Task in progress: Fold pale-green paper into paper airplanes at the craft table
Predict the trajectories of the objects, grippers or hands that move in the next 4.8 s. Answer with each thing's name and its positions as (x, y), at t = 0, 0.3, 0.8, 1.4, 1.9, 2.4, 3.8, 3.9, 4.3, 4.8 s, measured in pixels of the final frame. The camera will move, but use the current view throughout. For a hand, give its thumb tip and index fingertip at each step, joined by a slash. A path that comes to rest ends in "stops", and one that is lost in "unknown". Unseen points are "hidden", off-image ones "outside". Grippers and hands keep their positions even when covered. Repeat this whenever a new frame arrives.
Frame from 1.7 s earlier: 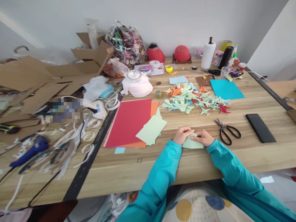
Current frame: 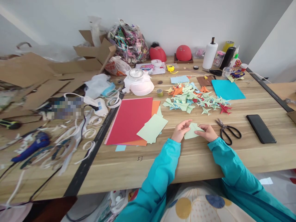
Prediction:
pale-green folded paper: (193, 131) (198, 129) (200, 130) (200, 130) (199, 127) (196, 122) (196, 124) (196, 124) (195, 126) (194, 126)
left hand: (191, 129)/(192, 120) (195, 132)/(196, 128) (198, 134)/(196, 132) (198, 131)/(196, 135) (197, 129)/(196, 133) (192, 125)/(192, 129) (195, 129)/(194, 132) (195, 129)/(194, 132) (193, 131)/(194, 136) (193, 133)/(193, 137)
right hand: (194, 133)/(196, 133) (199, 125)/(200, 125) (196, 128)/(196, 129) (197, 127)/(197, 130) (198, 126)/(197, 127) (196, 127)/(197, 127) (194, 129)/(196, 129) (194, 129)/(197, 129) (194, 131)/(196, 132) (194, 133)/(196, 132)

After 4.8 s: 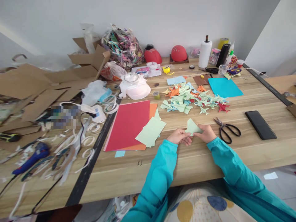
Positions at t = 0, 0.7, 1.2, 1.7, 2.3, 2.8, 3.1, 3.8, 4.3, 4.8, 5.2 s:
left hand: (192, 134)/(192, 138) (191, 134)/(193, 135) (192, 133)/(193, 134) (194, 134)/(195, 135) (195, 133)/(195, 135) (195, 132)/(195, 135) (195, 133)/(194, 135) (196, 133)/(195, 135) (196, 133)/(195, 135) (198, 136)/(197, 138) (198, 138)/(198, 139)
right hand: (193, 133)/(194, 133) (193, 132)/(193, 128) (195, 129)/(194, 123) (194, 128)/(195, 131) (193, 128)/(195, 132) (194, 128)/(197, 131) (195, 128)/(197, 131) (195, 127)/(197, 133) (194, 127)/(197, 133) (192, 132)/(194, 137) (192, 132)/(194, 137)

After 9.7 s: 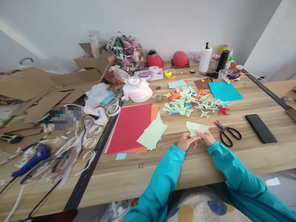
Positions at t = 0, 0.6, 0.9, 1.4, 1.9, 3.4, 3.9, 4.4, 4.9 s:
left hand: (199, 137)/(197, 140) (199, 136)/(196, 141) (198, 135)/(197, 139) (199, 136)/(198, 140) (196, 133)/(194, 138) (196, 132)/(193, 140) (197, 135)/(195, 138) (194, 131)/(193, 137) (192, 129)/(191, 139)
right hand: (195, 132)/(196, 137) (195, 134)/(197, 140) (196, 131)/(200, 138) (195, 133)/(199, 139) (194, 134)/(198, 139) (191, 142)/(193, 145) (191, 143)/(192, 145) (192, 140)/(193, 143) (192, 139)/(197, 142)

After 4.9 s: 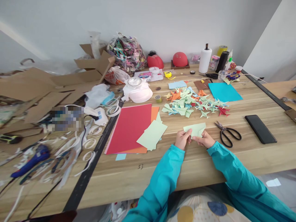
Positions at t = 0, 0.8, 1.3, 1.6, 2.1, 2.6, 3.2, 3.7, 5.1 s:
left hand: (191, 129)/(190, 140) (192, 130)/(190, 135) (189, 128)/(188, 136) (188, 127)/(188, 137) (191, 129)/(190, 137) (191, 129)/(190, 136) (193, 132)/(192, 136) (195, 133)/(197, 134) (191, 129)/(193, 129)
right hand: (192, 140)/(197, 143) (193, 137)/(198, 143) (192, 139)/(198, 143) (191, 140)/(197, 143) (192, 139)/(197, 143) (192, 139)/(197, 142) (194, 134)/(198, 141) (195, 133)/(195, 142) (199, 127)/(202, 141)

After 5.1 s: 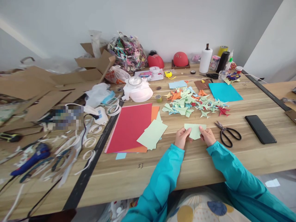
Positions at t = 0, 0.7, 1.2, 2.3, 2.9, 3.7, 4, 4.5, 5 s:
pale-green folded paper: (195, 131) (196, 126) (195, 130) (194, 137) (194, 134) (194, 132) (194, 132) (194, 133) (195, 135)
right hand: (199, 126)/(202, 140) (202, 124)/(199, 136) (196, 130)/(196, 128) (195, 132)/(195, 130) (196, 130)/(196, 129) (197, 131)/(196, 127) (196, 131)/(196, 128) (195, 132)/(195, 129) (195, 130)/(196, 132)

